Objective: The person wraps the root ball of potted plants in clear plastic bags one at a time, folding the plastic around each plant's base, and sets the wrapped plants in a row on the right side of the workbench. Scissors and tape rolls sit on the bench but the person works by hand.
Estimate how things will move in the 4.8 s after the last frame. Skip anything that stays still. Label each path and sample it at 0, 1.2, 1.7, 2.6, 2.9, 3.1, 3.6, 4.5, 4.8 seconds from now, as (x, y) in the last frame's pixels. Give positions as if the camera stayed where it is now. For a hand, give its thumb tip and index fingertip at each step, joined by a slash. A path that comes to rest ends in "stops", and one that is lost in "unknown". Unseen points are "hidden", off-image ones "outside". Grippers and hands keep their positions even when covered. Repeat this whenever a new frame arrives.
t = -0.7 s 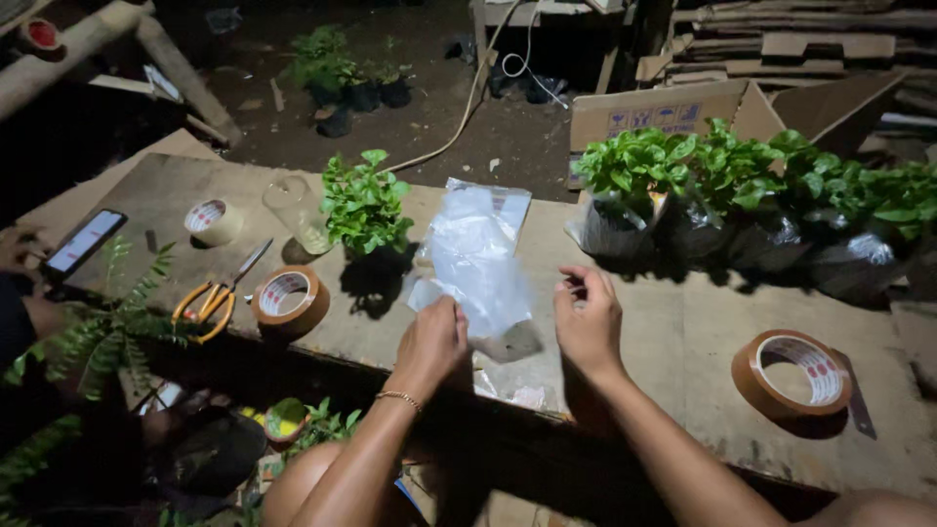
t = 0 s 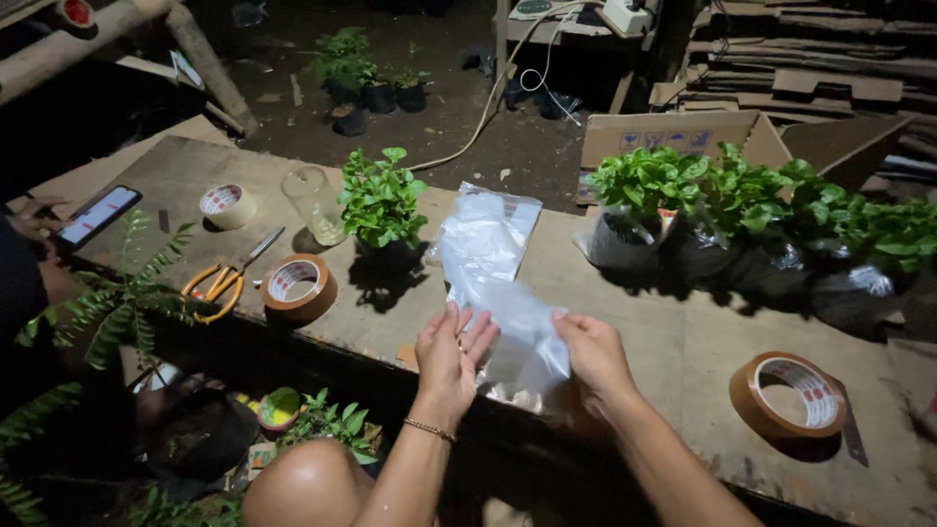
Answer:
clear plastic bag: (520, 334) (518, 339) (522, 334) (521, 363) (524, 353) (521, 310) (521, 302) (493, 374) (430, 335)
left hand: (449, 313)/(455, 315) (511, 329)/(519, 341) (461, 311)/(489, 320) (510, 333)/(520, 337) (504, 320)/(506, 332) (474, 313)/(482, 310) (462, 294)/(454, 290) (440, 347)/(417, 288) (380, 349)/(385, 325)
right hand: (557, 313)/(549, 325) (536, 326)/(565, 292) (558, 312)/(568, 315) (523, 339)/(543, 342) (547, 320)/(556, 320) (571, 304)/(577, 304) (588, 312)/(583, 292) (502, 377)/(473, 342) (472, 246)/(465, 220)

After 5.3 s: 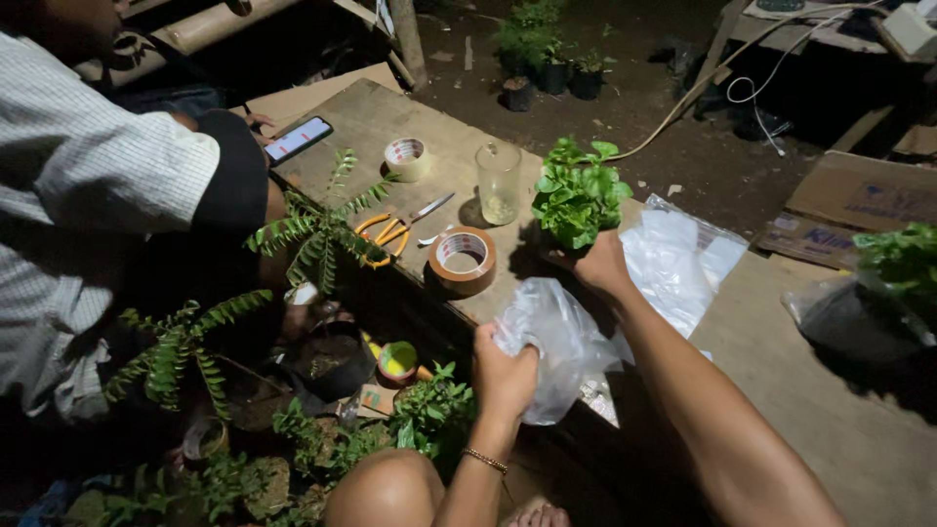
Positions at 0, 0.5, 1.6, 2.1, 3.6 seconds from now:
clear plastic bag: (556, 348) (662, 384) (771, 453) (754, 449) (771, 449)
leafy green plant in black pot: (577, 208) (733, 169) (904, 415) (843, 418) (824, 402)
left hand: (531, 339)/(502, 325) (614, 348)/(610, 323) (735, 404)/(759, 385) (732, 395)/(751, 377) (733, 368)/(753, 381)
right hand: (535, 249)/(553, 207) (681, 217)/(688, 208) (819, 445)/(852, 425) (766, 446)/(781, 450) (887, 412)/(839, 400)

